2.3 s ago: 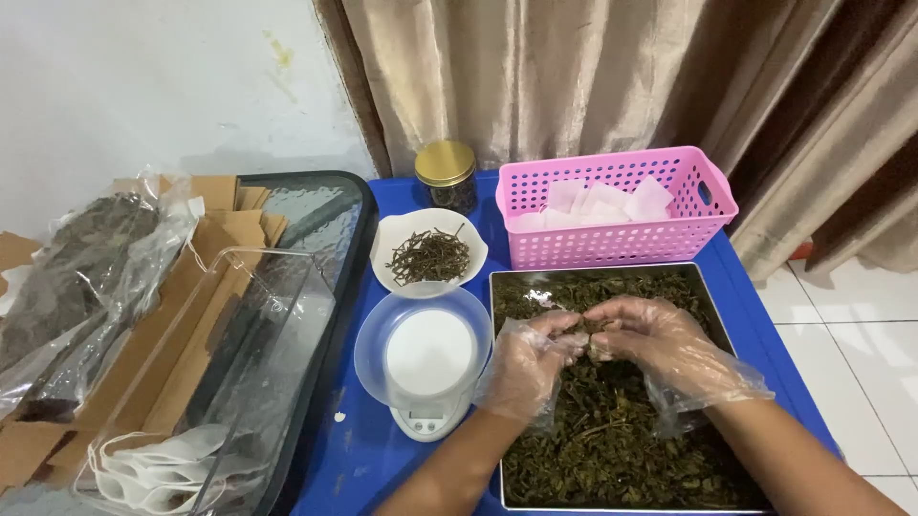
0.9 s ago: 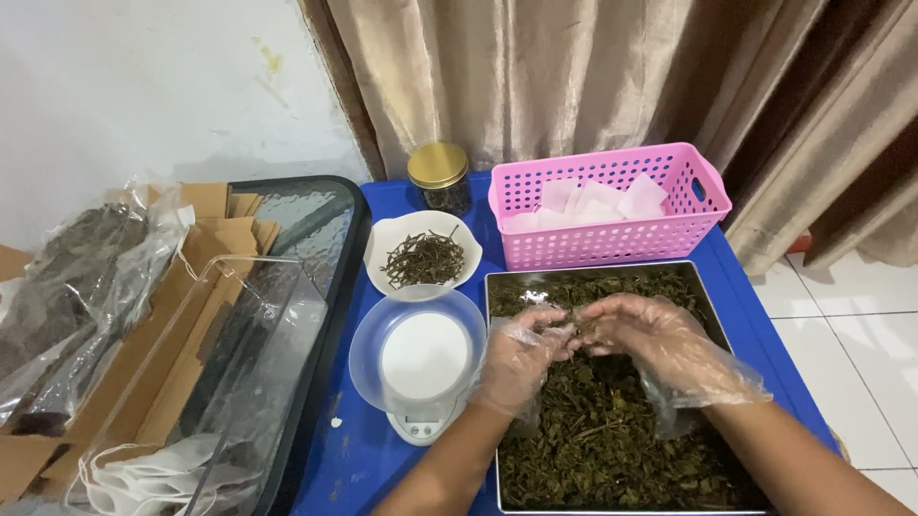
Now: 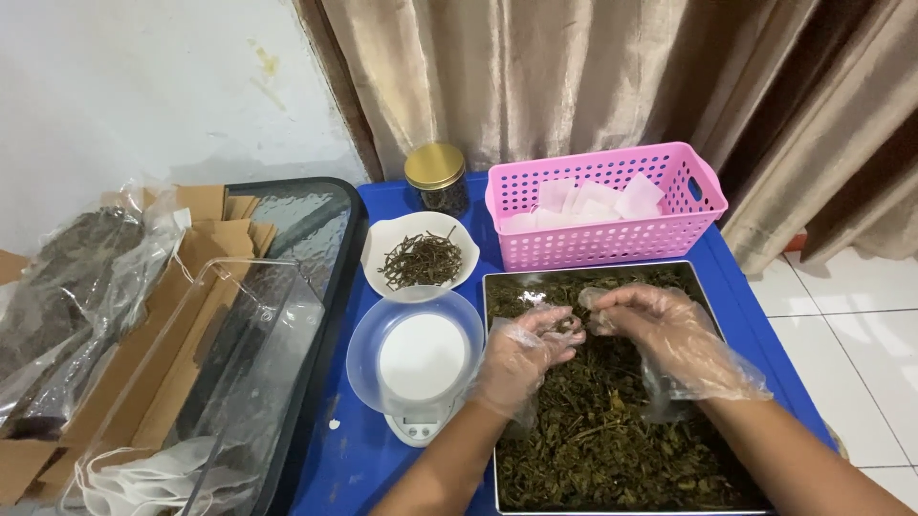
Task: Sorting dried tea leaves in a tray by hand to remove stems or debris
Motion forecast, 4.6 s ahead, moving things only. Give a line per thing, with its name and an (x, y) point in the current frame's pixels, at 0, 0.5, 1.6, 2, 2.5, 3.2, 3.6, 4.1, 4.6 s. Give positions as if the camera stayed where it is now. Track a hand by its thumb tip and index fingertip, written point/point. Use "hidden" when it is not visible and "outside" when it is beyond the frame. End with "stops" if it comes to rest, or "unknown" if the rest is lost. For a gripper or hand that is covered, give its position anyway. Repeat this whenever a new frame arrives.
left hand: (571, 342)/(568, 311) (567, 337)/(566, 342) (596, 358)/(595, 324) (573, 350)/(580, 321) (586, 385)/(598, 358) (634, 441)/(581, 428) (610, 385)/(586, 406) (567, 355)/(581, 336) (582, 341)/(583, 336)
right hand: (603, 314)/(593, 304) (618, 331)/(603, 329) (596, 335)/(586, 327) (601, 327)/(585, 318) (621, 320)/(602, 323) (611, 343)/(616, 361) (619, 306)/(619, 315) (611, 323)/(595, 320) (615, 303)/(607, 322)

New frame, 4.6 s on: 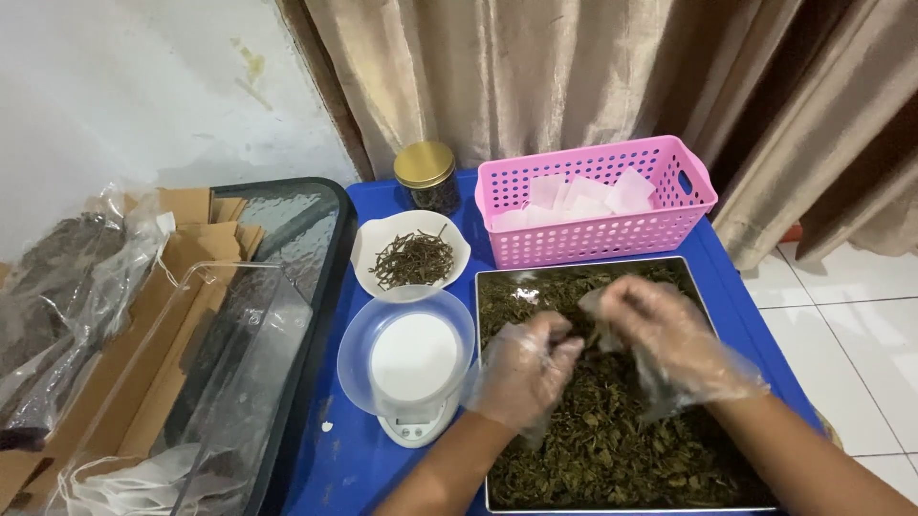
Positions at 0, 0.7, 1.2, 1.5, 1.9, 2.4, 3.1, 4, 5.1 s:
small bunch of tea stems: hidden hidden hidden hidden hidden hidden (588, 325) (571, 341) hidden
left hand: (573, 341)/(575, 335) (552, 416)/(577, 359) (572, 393)/(566, 333) (548, 340)/(555, 327) (559, 339)/(569, 327) (538, 464)/(585, 396) (559, 336)/(561, 310) (582, 351)/(572, 300) (523, 362)/(532, 336)
right hand: (606, 302)/(598, 321) (610, 304)/(590, 306) (609, 318)/(588, 302) (586, 351)/(568, 342) (596, 344)/(593, 351) (607, 292)/(601, 306) (603, 305)/(595, 333) (580, 350)/(566, 346) (601, 298)/(620, 316)

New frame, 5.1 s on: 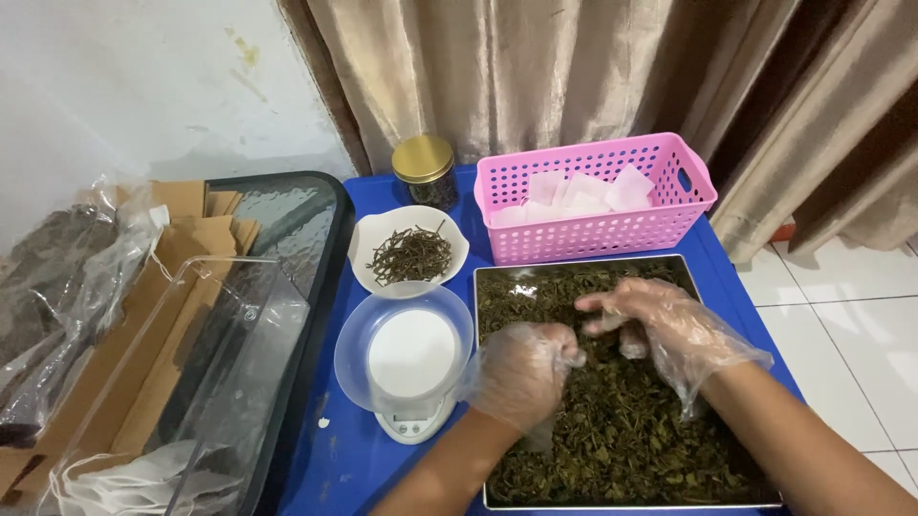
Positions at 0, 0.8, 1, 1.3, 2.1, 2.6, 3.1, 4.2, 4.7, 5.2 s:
small bunch of tea stems: hidden (575, 335) (598, 295) (469, 226) (463, 276) (409, 214) hidden hidden hidden hidden
left hand: (525, 360)/(534, 333) (581, 340)/(570, 351) (589, 358)/(567, 351) (545, 464)/(569, 395) (530, 466)/(576, 384) (551, 438)/(570, 402) (578, 421)/(563, 374) (561, 327)/(546, 310) (593, 363)/(581, 305) (540, 338)/(562, 318)
right hand: (603, 296)/(621, 313) (584, 333)/(578, 342) (595, 296)/(593, 309) (524, 303)/(483, 261) (461, 321)/(475, 310) (421, 239)/(435, 267) (609, 423)/(626, 372) (636, 381)/(628, 324) (607, 378)/(572, 323) (610, 323)/(594, 308)

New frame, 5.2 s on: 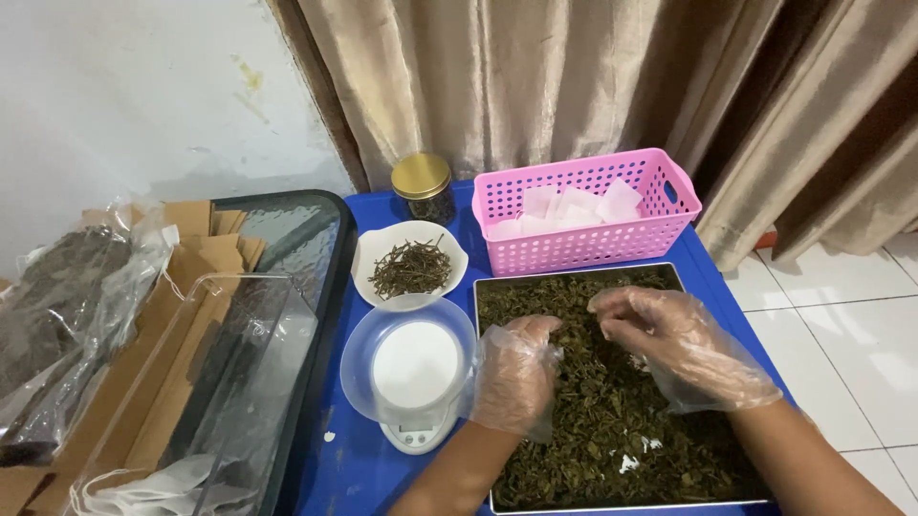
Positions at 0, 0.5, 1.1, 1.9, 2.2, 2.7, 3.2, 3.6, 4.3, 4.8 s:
left hand: (541, 343)/(562, 322) (539, 329)/(551, 317) (567, 362)/(570, 345) (541, 349)/(548, 335) (536, 337)/(559, 311) (566, 433)/(579, 358) (565, 417)/(552, 380) (549, 342)/(562, 347) (568, 337)/(558, 341) (570, 337)/(560, 340)
right hand: (607, 326)/(592, 312) (603, 335)/(581, 318) (606, 320)/(593, 313) (616, 356)/(604, 351) (613, 339)/(601, 330) (627, 314)/(612, 316) (609, 363)/(605, 347) (612, 339)/(600, 330) (610, 331)/(592, 314) (614, 320)/(598, 331)

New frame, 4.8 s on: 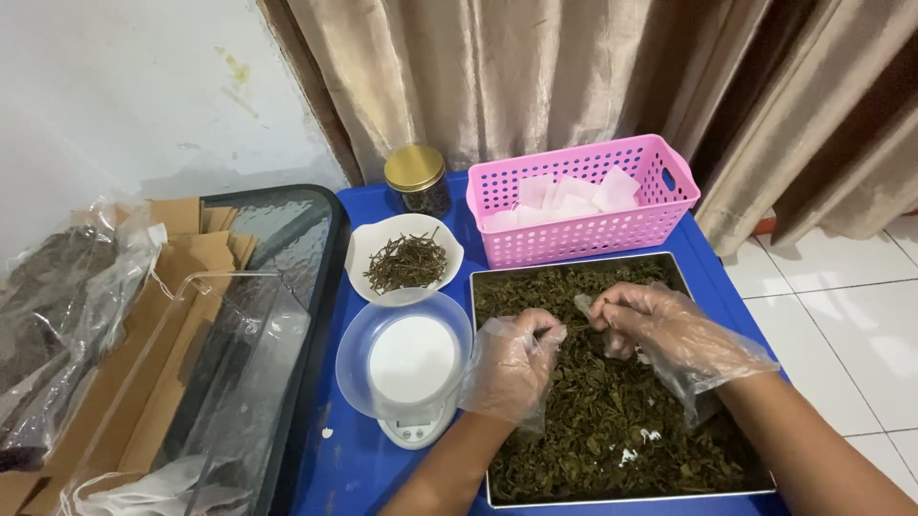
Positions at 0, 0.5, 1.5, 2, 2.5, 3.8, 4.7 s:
thin tea stem with leaves: (595, 320) (577, 340) (575, 333) (586, 329) hidden hidden hidden
left hand: (566, 332)/(556, 334) (572, 338)/(567, 343) (573, 346)/(566, 326) (547, 325)/(547, 317) (549, 332)/(549, 322) (583, 392)/(579, 365) (562, 446)/(583, 361)
right hand: (610, 314)/(594, 324) (587, 342)/(576, 339) (592, 339)/(587, 338) (597, 333)/(583, 327) (608, 311)/(590, 296) (626, 287)/(618, 289) (604, 324)/(599, 313)

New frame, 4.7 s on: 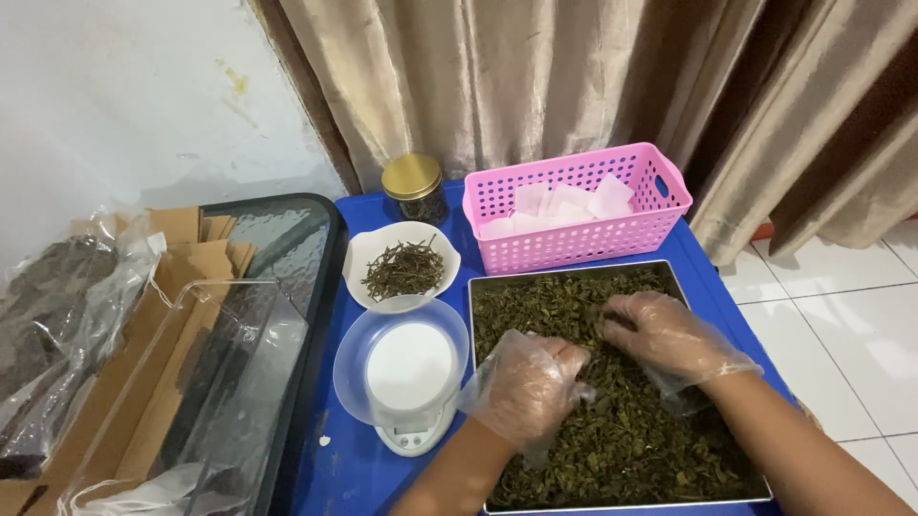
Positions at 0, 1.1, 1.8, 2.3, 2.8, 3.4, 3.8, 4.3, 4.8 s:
dark tea stem: hidden (615, 302) (585, 348) (597, 316) hidden hidden hidden hidden hidden
left hand: (558, 450)/(578, 365) (561, 455)/(554, 378) (578, 352)/(578, 348) (546, 355)/(567, 340) (566, 371)/(576, 364) (568, 388)/(569, 363) (564, 381)/(571, 360) (565, 382)/(571, 360) (570, 386)/(570, 361)
right hand: (598, 328)/(594, 318) (612, 304)/(605, 306) (592, 338)/(588, 342) (606, 320)/(598, 323) (638, 333)/(609, 317) (622, 328)/(610, 322) (644, 323)/(625, 313) (662, 344)/(622, 316) (636, 345)/(613, 320)

